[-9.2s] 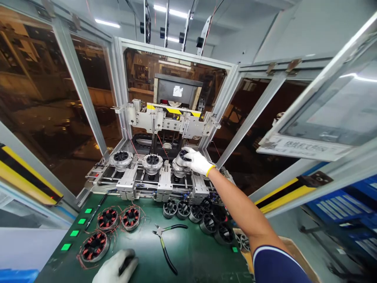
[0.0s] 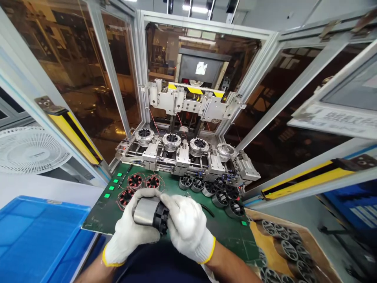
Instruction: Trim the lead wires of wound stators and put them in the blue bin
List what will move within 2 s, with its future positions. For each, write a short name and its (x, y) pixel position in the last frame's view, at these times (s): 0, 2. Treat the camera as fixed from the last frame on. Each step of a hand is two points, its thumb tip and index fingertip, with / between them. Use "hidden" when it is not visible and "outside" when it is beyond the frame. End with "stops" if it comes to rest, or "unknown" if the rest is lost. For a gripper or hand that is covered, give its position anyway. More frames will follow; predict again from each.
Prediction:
unwound steel stator core: (150, 214) (159, 208)
left hand: (153, 226)/(151, 195) (167, 224)/(151, 185)
right hand: (171, 216)/(164, 194) (166, 214)/(164, 185)

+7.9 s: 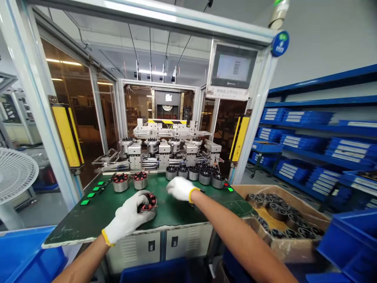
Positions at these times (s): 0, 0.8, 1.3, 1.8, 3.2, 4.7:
left hand: (152, 212)/(144, 213) (155, 195)/(152, 187) (153, 196)/(155, 195) (154, 196)/(157, 195) (144, 191)/(146, 186) (141, 198)/(139, 199)
right hand: (171, 191)/(170, 192) (173, 191)/(171, 191) (163, 201)/(163, 198) (155, 203)/(158, 206) (157, 192)/(156, 190) (169, 184)/(166, 185)

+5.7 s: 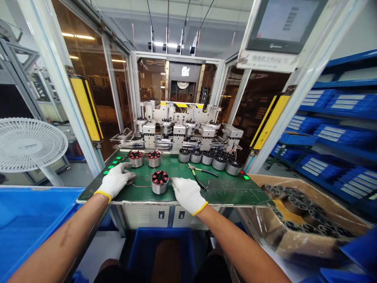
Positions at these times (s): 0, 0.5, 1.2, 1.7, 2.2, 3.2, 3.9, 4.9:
green and black cutting pliers: (197, 173) (197, 173) (197, 173) (197, 173) (197, 173) (197, 173) (197, 173) (206, 172)
copper-wound stator: (160, 182) (160, 182) (163, 181) (163, 180) (161, 177) (158, 181) (160, 178) (165, 169)
right hand: (174, 182)/(174, 181) (155, 196)/(148, 183) (184, 171)/(176, 171) (175, 188)/(171, 191) (156, 220)/(156, 228) (247, 179)/(250, 171) (230, 176)/(235, 167) (215, 183)/(208, 168)

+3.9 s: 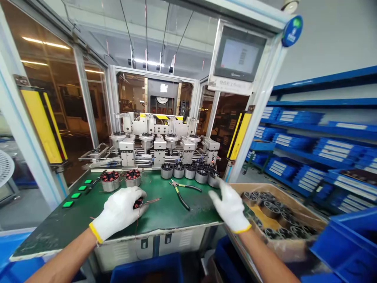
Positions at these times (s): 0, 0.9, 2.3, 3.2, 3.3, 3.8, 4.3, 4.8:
green and black cutting pliers: (180, 190) (191, 190) (144, 123) (171, 125) (177, 128) (183, 133) (176, 189) (178, 192)
copper-wound stator: (137, 204) (144, 190) (145, 198) (142, 198) (143, 198) (141, 198) stops
left hand: (144, 204)/(143, 199) (150, 196)/(150, 188) (147, 199)/(148, 197) (143, 199)/(149, 195) (143, 198)/(150, 196) unknown
right hand: (212, 190)/(216, 179) (198, 199)/(190, 184) (152, 128)/(145, 122) (174, 131)/(171, 126) (180, 132)/(177, 126) (189, 137)/(185, 134) (180, 198)/(182, 186) (200, 188)/(201, 178)

